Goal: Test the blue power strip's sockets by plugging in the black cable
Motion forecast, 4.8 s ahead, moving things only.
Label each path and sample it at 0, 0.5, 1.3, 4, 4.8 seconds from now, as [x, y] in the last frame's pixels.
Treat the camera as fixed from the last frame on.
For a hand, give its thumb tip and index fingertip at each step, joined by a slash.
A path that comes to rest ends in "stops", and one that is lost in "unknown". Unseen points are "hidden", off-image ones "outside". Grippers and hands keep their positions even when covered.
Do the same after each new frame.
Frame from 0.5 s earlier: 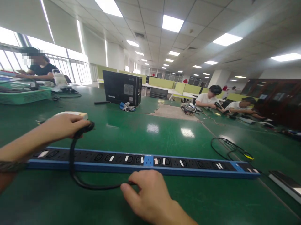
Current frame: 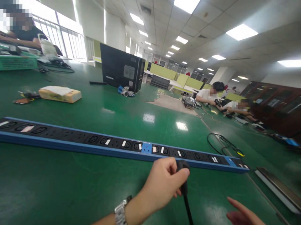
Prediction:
black power cable with plug: [185, 194] [191, 183] [179, 153] [183, 176] [234, 191]
left hand: [187, 172]/[177, 178] [169, 177]/[161, 191] [161, 178]/[155, 186] [160, 156]/[159, 145] [163, 153]/[161, 144]

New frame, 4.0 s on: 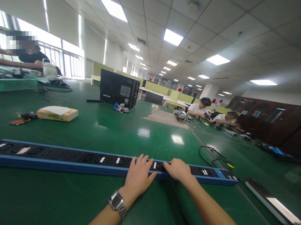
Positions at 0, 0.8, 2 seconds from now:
black power cable with plug: [176, 193] [225, 205] [216, 207]
right hand: [165, 162]/[170, 170] [201, 164]/[206, 175] [194, 166]/[199, 174]

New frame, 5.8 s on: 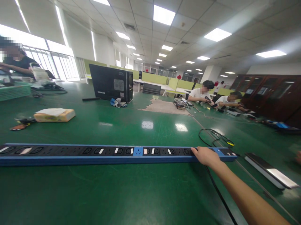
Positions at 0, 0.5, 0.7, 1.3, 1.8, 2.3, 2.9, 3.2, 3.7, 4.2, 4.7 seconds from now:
black power cable with plug: [217, 189] [215, 184] [213, 182] [215, 184] [242, 177] [240, 177] [240, 175] [243, 177] [243, 180] [242, 180] [243, 183]
right hand: [192, 148]/[197, 154] [192, 148]/[197, 155] [192, 148]/[197, 155] [192, 148]/[198, 155] [210, 131]/[215, 138] [212, 146]/[216, 153] [211, 147]/[215, 152] [212, 148]/[216, 153] stops

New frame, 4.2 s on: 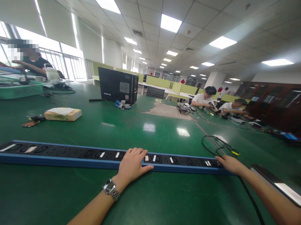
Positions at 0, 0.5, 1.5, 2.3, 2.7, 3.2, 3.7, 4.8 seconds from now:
black power cable with plug: [249, 193] [249, 197] [250, 196] [259, 198] [256, 195] [261, 202] [256, 190] [221, 194]
right hand: [216, 156]/[220, 162] [216, 158]/[221, 163] [222, 152]/[227, 158] [223, 159]/[227, 163] [221, 159]/[226, 163] [221, 159]/[226, 163] [227, 152]/[233, 159] [194, 156]/[199, 159]

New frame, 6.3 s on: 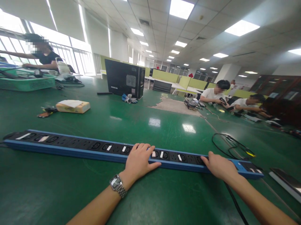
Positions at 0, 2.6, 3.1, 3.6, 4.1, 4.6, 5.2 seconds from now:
black power cable with plug: [233, 198] [186, 178] [187, 176] [187, 175] [186, 176] [183, 178] [181, 179]
right hand: [203, 156]/[209, 161] [169, 150]/[175, 151] unknown

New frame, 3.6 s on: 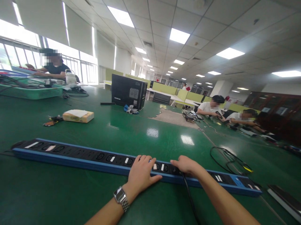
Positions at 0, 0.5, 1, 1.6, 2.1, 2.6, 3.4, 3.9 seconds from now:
black power cable with plug: [188, 189] [187, 191] [184, 193] [182, 194] [182, 194] [182, 195] [184, 194] [182, 190]

